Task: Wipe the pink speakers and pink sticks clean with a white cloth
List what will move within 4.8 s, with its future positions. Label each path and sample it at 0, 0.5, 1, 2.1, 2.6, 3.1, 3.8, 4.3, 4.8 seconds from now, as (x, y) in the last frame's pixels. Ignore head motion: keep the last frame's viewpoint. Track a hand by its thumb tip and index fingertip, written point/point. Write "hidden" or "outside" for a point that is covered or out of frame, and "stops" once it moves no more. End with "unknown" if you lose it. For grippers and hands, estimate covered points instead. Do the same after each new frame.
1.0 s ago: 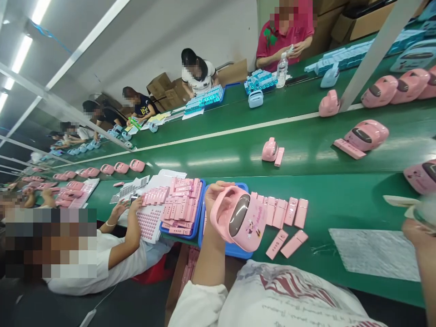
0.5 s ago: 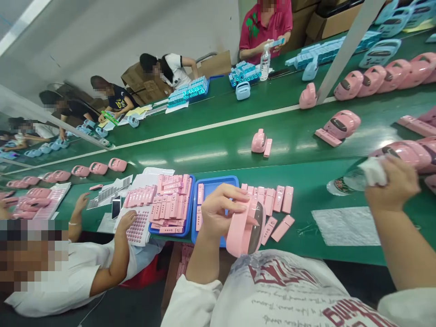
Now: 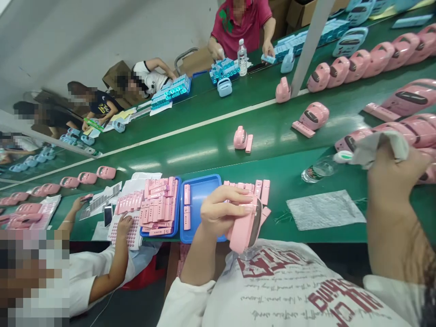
pink speaker with handle: (245, 223) (268, 202) (299, 206) (288, 194) (295, 195) (295, 198) (285, 196) (289, 200) (287, 202)
white cloth: (378, 147) (297, 206) (316, 185) (314, 172) (300, 162) (294, 168) (308, 160) (285, 176) (287, 182)
left hand: (251, 213)/(254, 215) (273, 184)/(264, 179) (304, 188)/(285, 179) (291, 196)/(273, 184) (300, 201)/(276, 180) (298, 201)/(276, 184) (286, 195)/(268, 183) (296, 204)/(275, 181) (293, 205)/(274, 183)
right hand: (379, 140)/(367, 143) (293, 227)/(286, 199) (316, 198)/(293, 178) (309, 175)/(287, 176) (296, 163)/(295, 165) (291, 165)/(298, 173) (345, 167)/(300, 163) (294, 180)/(288, 179) (296, 187)/(284, 180)

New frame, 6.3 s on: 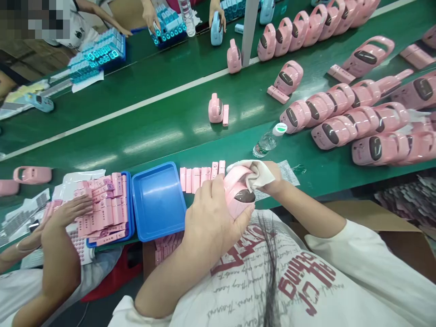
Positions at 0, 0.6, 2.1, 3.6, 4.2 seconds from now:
pink speaker with handle: (238, 193) (240, 192) (247, 228) stops
white cloth: hidden (258, 171) (259, 196) (255, 194) (257, 192)
left hand: (247, 204)/(225, 175) (246, 204)/(224, 173) (245, 198)/(239, 201) (245, 196)/(238, 196) (245, 197)/(242, 198)

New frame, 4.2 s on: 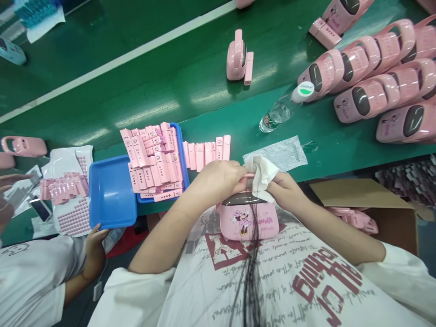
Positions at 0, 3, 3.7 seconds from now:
pink speaker with handle: (248, 213) (229, 172) (235, 183)
white cloth: (262, 174) (265, 116) (239, 151)
left hand: (248, 180)/(244, 181) (224, 182)/(211, 150) (234, 193)/(224, 157)
right hand: (255, 182)/(249, 187) (269, 123)/(257, 117) (239, 161)/(235, 158)

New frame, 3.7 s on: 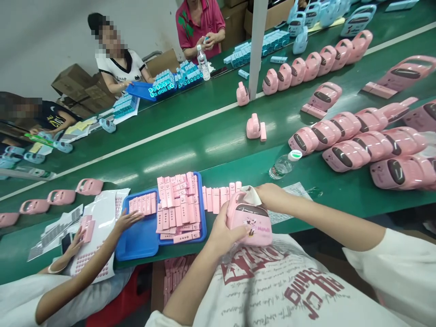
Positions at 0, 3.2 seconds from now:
pink speaker with handle: (249, 221) (199, 216)
white cloth: (251, 195) (239, 189)
pink stick: (238, 187) (232, 199)
left hand: (248, 228)/(239, 200) (193, 218)/(187, 211)
right hand: (252, 203)/(248, 201) (243, 200)/(238, 196)

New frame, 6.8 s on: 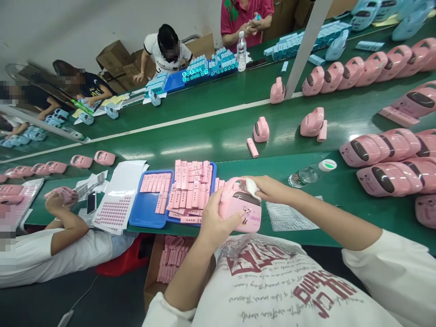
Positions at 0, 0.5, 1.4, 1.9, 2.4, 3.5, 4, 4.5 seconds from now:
pink speaker with handle: (240, 206) (243, 209) (249, 216) (224, 205) (218, 206) hidden (207, 211) (207, 205)
white cloth: (252, 188) (257, 182) (269, 180) (341, 179) (388, 179) (231, 144) (234, 178) hidden
right hand: (248, 190)/(238, 186) (245, 183)/(247, 187) (262, 177)/(249, 168) unknown

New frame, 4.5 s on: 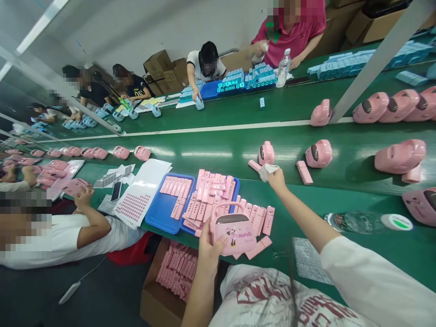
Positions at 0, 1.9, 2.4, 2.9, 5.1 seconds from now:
pink speaker with handle: (233, 231) (293, 267) (303, 248) (303, 245) (330, 292)
white cloth: hidden (327, 259) (342, 244) (350, 229) hidden

